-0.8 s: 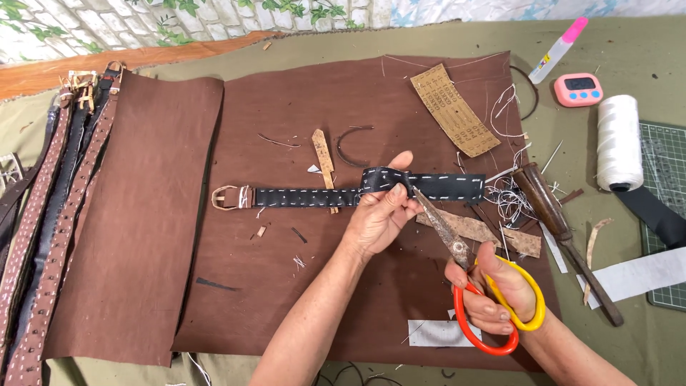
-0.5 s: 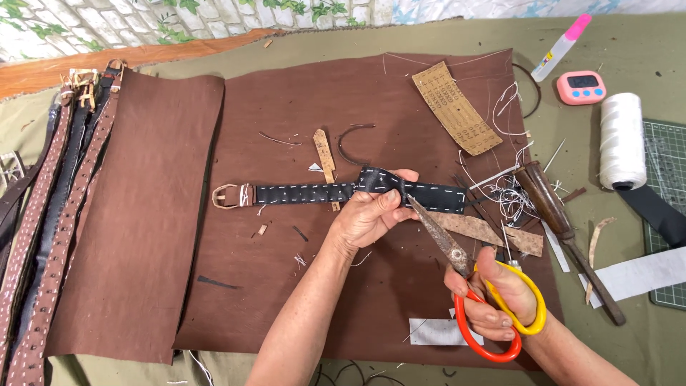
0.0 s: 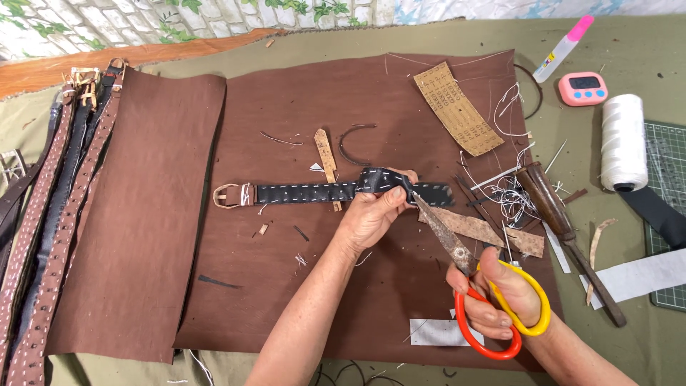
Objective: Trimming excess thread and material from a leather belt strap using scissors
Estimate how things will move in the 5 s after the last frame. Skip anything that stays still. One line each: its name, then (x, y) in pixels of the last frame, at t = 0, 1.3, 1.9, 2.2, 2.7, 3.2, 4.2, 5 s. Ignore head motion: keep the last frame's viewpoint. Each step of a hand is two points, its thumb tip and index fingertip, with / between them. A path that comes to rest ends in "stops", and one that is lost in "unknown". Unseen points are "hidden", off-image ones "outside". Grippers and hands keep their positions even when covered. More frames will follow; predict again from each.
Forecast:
right hand: (492, 253)/(463, 293) (496, 264)/(450, 300) (495, 257)/(454, 294) (500, 253)/(455, 292) (496, 251)/(455, 290) (493, 264)/(453, 302) (502, 267)/(445, 296) (507, 265)/(452, 300)

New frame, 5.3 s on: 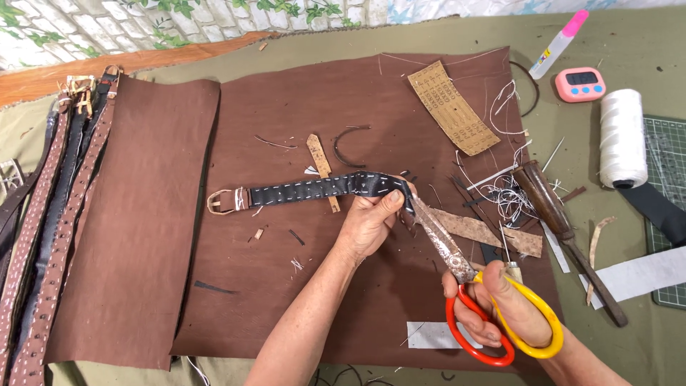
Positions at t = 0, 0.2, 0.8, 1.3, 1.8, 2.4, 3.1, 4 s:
large scissors with red and yellow handles: (463, 272) (464, 276) (463, 287) (463, 294) (460, 287) (488, 280) (464, 280) (459, 280)
left hand: (399, 195)/(410, 192) (400, 199)/(411, 195) (397, 215)/(409, 209) (394, 223)/(413, 231) (399, 216)/(412, 216) (403, 212)/(421, 215) (402, 210)/(417, 206) (397, 214)/(409, 210)
right hand: (496, 265)/(448, 300) (494, 271)/(448, 303) (496, 282)/(454, 317) (488, 293)/(457, 323) (503, 282)/(453, 316) (537, 273)/(477, 308) (514, 274)/(454, 311) (494, 279)/(449, 306)

